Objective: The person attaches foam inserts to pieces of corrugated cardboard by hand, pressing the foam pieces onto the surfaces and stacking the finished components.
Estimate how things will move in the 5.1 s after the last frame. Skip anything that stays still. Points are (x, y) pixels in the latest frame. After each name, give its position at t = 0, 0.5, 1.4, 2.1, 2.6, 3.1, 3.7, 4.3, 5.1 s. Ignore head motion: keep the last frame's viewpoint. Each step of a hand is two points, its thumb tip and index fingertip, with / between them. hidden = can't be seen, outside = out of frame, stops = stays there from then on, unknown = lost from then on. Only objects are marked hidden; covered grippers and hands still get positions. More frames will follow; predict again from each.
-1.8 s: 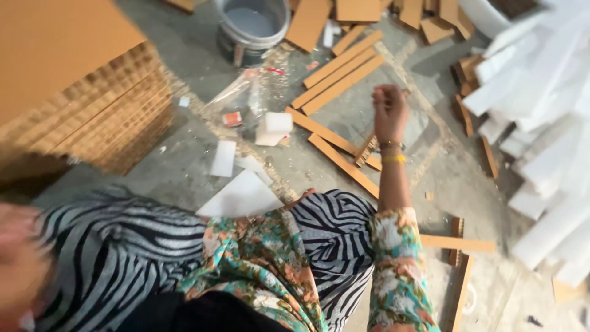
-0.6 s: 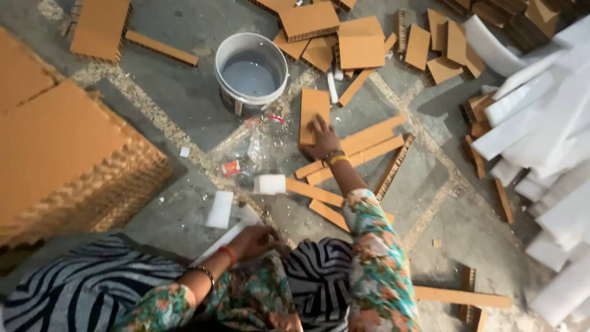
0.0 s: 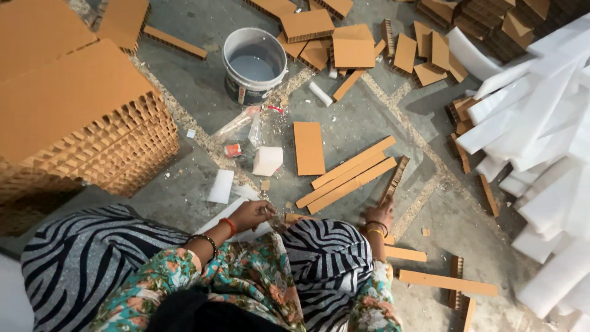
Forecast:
long honeycomb cardboard strip: (394, 183) (379, 189) (374, 27) (349, 3) outside (337, 18) (335, 58) (338, 29) (423, 83)
left hand: (272, 217)/(273, 215) (273, 216)/(274, 214) (270, 227)/(267, 219) (267, 227)/(264, 223) (271, 226)/(265, 223) (276, 228)/(273, 224) (275, 224)/(271, 221) (277, 219)/(271, 217) (279, 216)/(271, 214)
right hand: (373, 205)/(396, 194) (355, 214)/(362, 212) (385, 58)/(384, 52) (374, 30)/(370, 21) (318, 8)/(327, 8) (370, 27)/(368, 22) (365, 59)/(357, 57) (364, 56)/(368, 52) (438, 124)/(446, 119)

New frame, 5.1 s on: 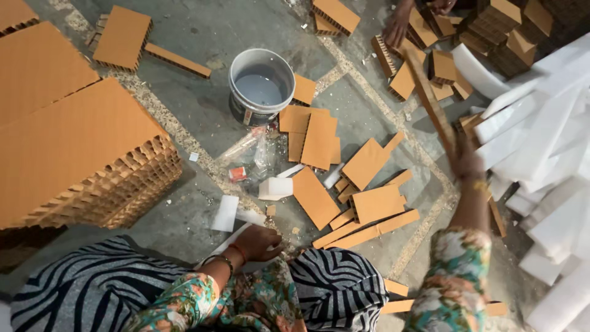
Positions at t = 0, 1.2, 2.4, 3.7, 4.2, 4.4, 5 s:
white foam block: (276, 188) (276, 188) (276, 188) (259, 68) (271, 48) (282, 60) (279, 176)
long honeycomb cardboard strip: (431, 101) (381, 180) (407, 245) stops
rectangular cardboard panel: (378, 204) (378, 204) (213, 240) (226, 211) (227, 207) (229, 205) (228, 200)
left hand: (281, 247)/(272, 245) (278, 251)/(270, 249) (194, 235)/(233, 215) (209, 198)/(243, 198) (209, 199)/(235, 191) (212, 197)/(237, 190) (205, 189)/(237, 183)
right hand: (447, 144)/(456, 137) (402, 236)/(406, 221) (257, 291)/(242, 260) (260, 91)/(277, 72) (268, 71)/(286, 45) (286, 79)/(304, 51) (275, 188)/(280, 177)

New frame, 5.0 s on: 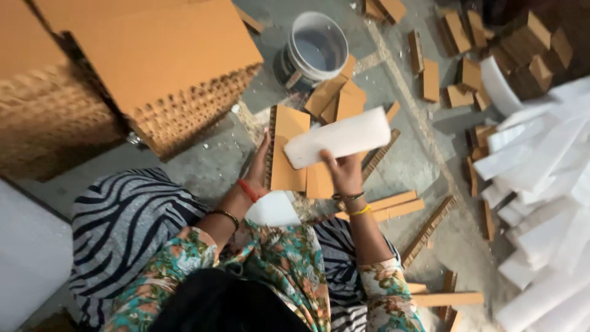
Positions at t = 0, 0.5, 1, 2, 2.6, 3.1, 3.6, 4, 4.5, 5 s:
white foam block: (337, 137) (314, 159) (338, 175) (387, 146) (352, 158) (317, 192) (374, 166) (330, 180) (376, 170) (329, 180)
rectangular cardboard panel: (289, 148) (278, 152) (284, 155) (292, 165) (287, 168) (272, 142) (297, 174) (289, 161) (290, 160) (272, 150)
left hand: (265, 134)/(291, 137) (259, 137)/(286, 140) (268, 139)/(292, 140) (278, 145)/(296, 152) (276, 145)/(297, 155) (249, 131)/(278, 134) (283, 164)/(299, 168) (273, 151)/(297, 159) (273, 142)/(299, 147) (250, 133)/(276, 135)
right hand: (326, 149)/(330, 141) (304, 168)/(309, 153) (350, 171)/(337, 144) (362, 147)/(362, 144) (329, 157)/(338, 145) (299, 203)/(302, 191) (336, 164)/(346, 159) (301, 186)/(314, 162) (333, 176)/(343, 156) (304, 191)/(307, 176)

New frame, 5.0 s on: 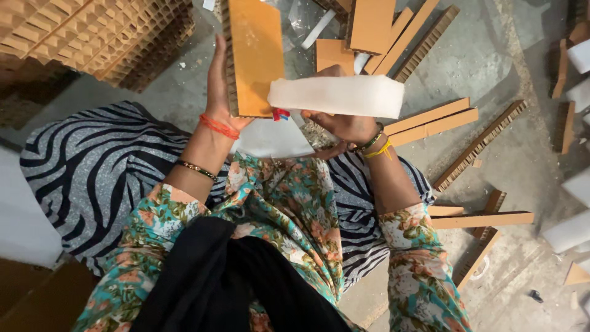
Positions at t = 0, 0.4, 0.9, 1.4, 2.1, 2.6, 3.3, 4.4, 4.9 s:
white foam block: (336, 96) (518, 65) (581, 115) outside (567, 90) (502, 51) outside outside (333, 90)
rectangular cardboard panel: (255, 57) (253, 55) (381, 47) hidden hidden hidden outside outside hidden
rectangular cardboard panel: (372, 24) (372, 24) (372, 24) (372, 24) (389, 21) (280, 83) (299, 74) (290, 62) (281, 57)
left hand: (218, 34)/(262, 32) (208, 41)/(251, 25) (351, 13)/(372, 24) outside (374, 48)/outside (267, 80)/(281, 72) (282, 74)/(290, 69) (268, 63)/(286, 60) (241, 58)/(284, 64)
right hand: (304, 112)/(307, 92) (447, 75)/(471, 59) (570, 104)/(563, 100) (578, 102)/(569, 95) (538, 79)/(549, 75) (488, 58)/(510, 52) outside outside (302, 97)/(312, 78)

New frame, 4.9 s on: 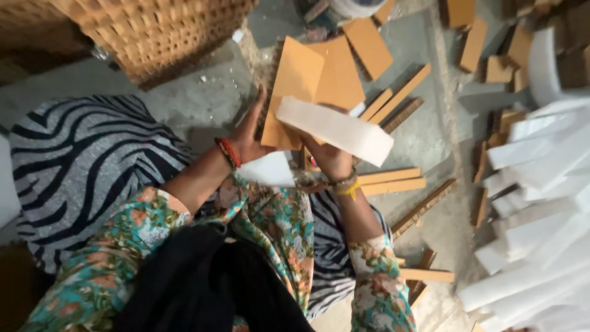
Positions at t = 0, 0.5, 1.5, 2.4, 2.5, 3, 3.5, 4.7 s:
white foam block: (335, 130) (352, 107) (380, 108) (373, 125) (376, 124) (379, 124) (346, 136) (312, 149)
rectangular cardboard panel: (292, 92) (295, 134) (299, 130) (294, 131) (293, 131) (295, 127) (276, 84) (273, 95)
left hand: (258, 86)/(293, 99) (277, 113)/(305, 126) (280, 114)/(305, 128) (280, 111)/(301, 121) (281, 112)/(301, 123) (275, 104)/(303, 119) (241, 73)/(283, 82) (245, 90)/(280, 103)
right hand: (306, 131)/(317, 116) (310, 113)/(319, 102) (333, 100)/(355, 88) (333, 107)/(344, 92) (339, 103)/(351, 89) (350, 105)/(365, 92) (309, 146)/(319, 122) (276, 152)/(279, 131)

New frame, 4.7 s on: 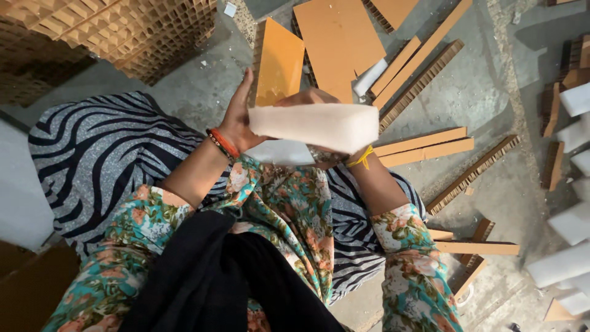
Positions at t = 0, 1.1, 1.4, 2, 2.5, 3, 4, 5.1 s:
white foam block: (314, 124) (330, 132) (400, 66) (368, 38) (368, 38) (368, 38) (364, 33) (330, 107)
rectangular cardboard panel: (277, 70) (275, 59) (295, 83) (266, 58) (275, 63) (394, 145) hidden hidden
rectangular cardboard panel: (323, 51) (323, 51) (323, 51) (323, 51) (323, 51) (323, 51) (323, 51) (303, 54)
left hand: (246, 66)/(286, 78) (240, 55)/(281, 61) (259, 70)/(294, 82) (230, 69)/(287, 60) (278, 123)/(299, 95) (300, 133)/(312, 104) (297, 134)/(307, 118) (253, 63)/(297, 74)
right hand: (280, 131)/(281, 107) (304, 107)/(310, 86) (359, 59)/(370, 47) (353, 75)/(388, 41) (296, 149)/(367, 82) (451, 162)/(478, 87) (339, 56)/(364, 21) (295, 129)/(314, 94)

